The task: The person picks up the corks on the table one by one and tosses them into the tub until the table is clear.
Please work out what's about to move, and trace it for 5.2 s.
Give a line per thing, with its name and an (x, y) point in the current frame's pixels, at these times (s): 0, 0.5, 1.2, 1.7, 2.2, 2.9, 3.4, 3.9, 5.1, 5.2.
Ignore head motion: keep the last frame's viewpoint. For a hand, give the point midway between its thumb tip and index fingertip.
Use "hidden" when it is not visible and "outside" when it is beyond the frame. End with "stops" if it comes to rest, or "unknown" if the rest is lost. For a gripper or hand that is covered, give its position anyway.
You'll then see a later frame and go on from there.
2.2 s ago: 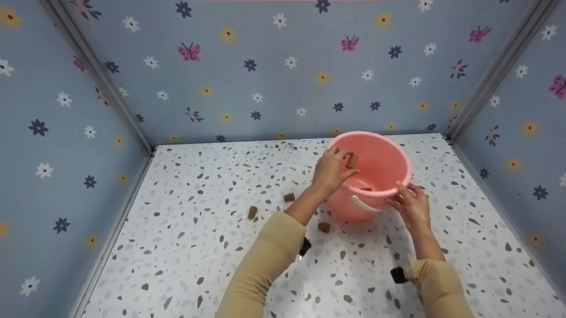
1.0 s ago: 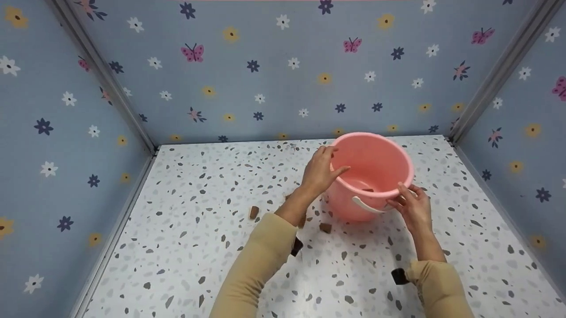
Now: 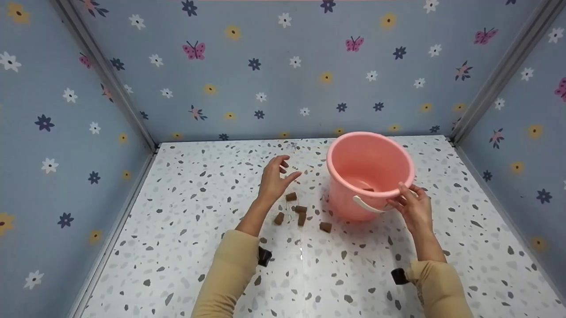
brown cork: (254, 211) (254, 211) (254, 211) (254, 211) (254, 210) (253, 210) (254, 204) (259, 193) (305, 165) (309, 163)
left hand: (289, 161) (268, 176) (251, 190) (247, 200) (249, 205) (250, 204) (249, 199) (253, 188) (301, 161) (305, 159)

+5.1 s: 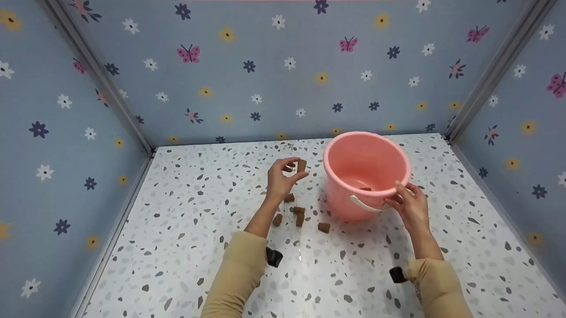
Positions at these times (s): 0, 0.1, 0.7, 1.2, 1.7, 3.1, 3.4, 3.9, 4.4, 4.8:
brown cork: (302, 166) (306, 164) (332, 161) (346, 163) (376, 186) hidden hidden hidden hidden hidden
left hand: (298, 162) (302, 160) (329, 157) (342, 160) (340, 159) (289, 181) (282, 190) (275, 201) (272, 210) (273, 213)

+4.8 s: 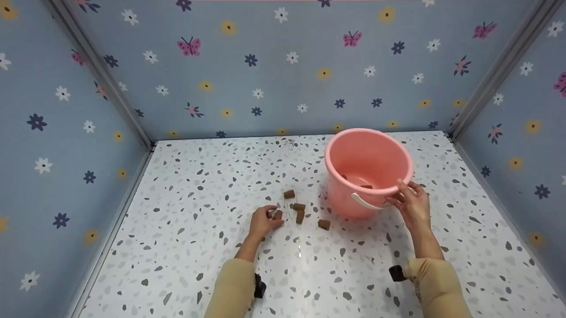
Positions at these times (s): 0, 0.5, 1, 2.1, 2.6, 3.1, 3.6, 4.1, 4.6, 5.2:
brown cork: (278, 216) (278, 215) (279, 214) (289, 184) (305, 172) (326, 164) (344, 161) (348, 164) hidden hidden
left hand: (273, 210) (274, 212) (274, 211) (286, 181) (303, 168) (324, 161) (342, 158) (346, 161) (343, 156) (328, 159)

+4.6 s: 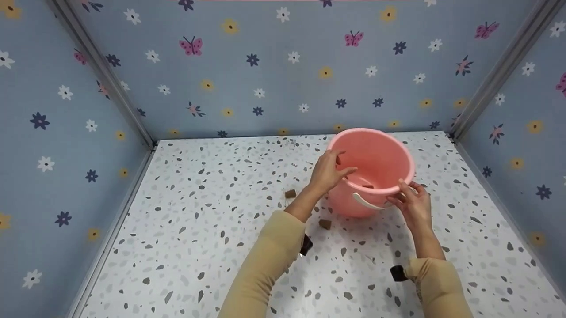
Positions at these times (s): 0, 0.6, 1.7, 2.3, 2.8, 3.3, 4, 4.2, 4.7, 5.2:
brown cork: (325, 223) (325, 223) (325, 223) (325, 223) (325, 223) (325, 223) (327, 227) (329, 226) (328, 211) (335, 199)
left hand: (344, 155) (329, 159) (314, 195) (320, 214) (319, 217) (320, 219) (320, 224) (322, 222) (323, 208) (327, 196)

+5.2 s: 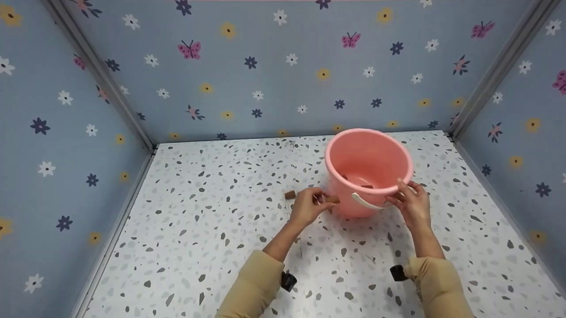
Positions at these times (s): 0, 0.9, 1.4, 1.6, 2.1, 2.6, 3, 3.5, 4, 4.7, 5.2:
brown cork: (333, 200) (351, 174) (355, 168) hidden hidden hidden hidden hidden hidden hidden hidden
left hand: (327, 197) (343, 171) (347, 166) (346, 161) (337, 159) (322, 165) (304, 172) (287, 181) (280, 188) (283, 191) (282, 193)

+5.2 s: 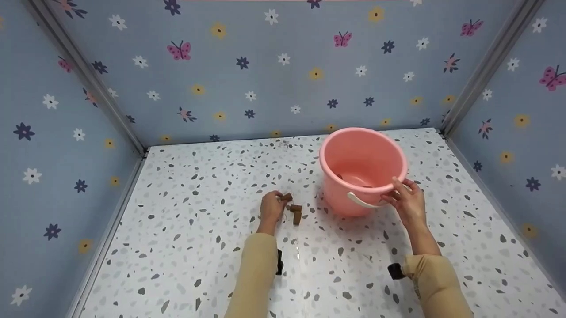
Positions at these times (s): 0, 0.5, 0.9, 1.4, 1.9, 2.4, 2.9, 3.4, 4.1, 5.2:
brown cork: (287, 198) (287, 195) (284, 186) (289, 176) (301, 166) (317, 161) (334, 156) hidden hidden hidden
left hand: (277, 194) (278, 194) (276, 185) (281, 174) (292, 166) (309, 159) (325, 155) (335, 154) (329, 156) (309, 186)

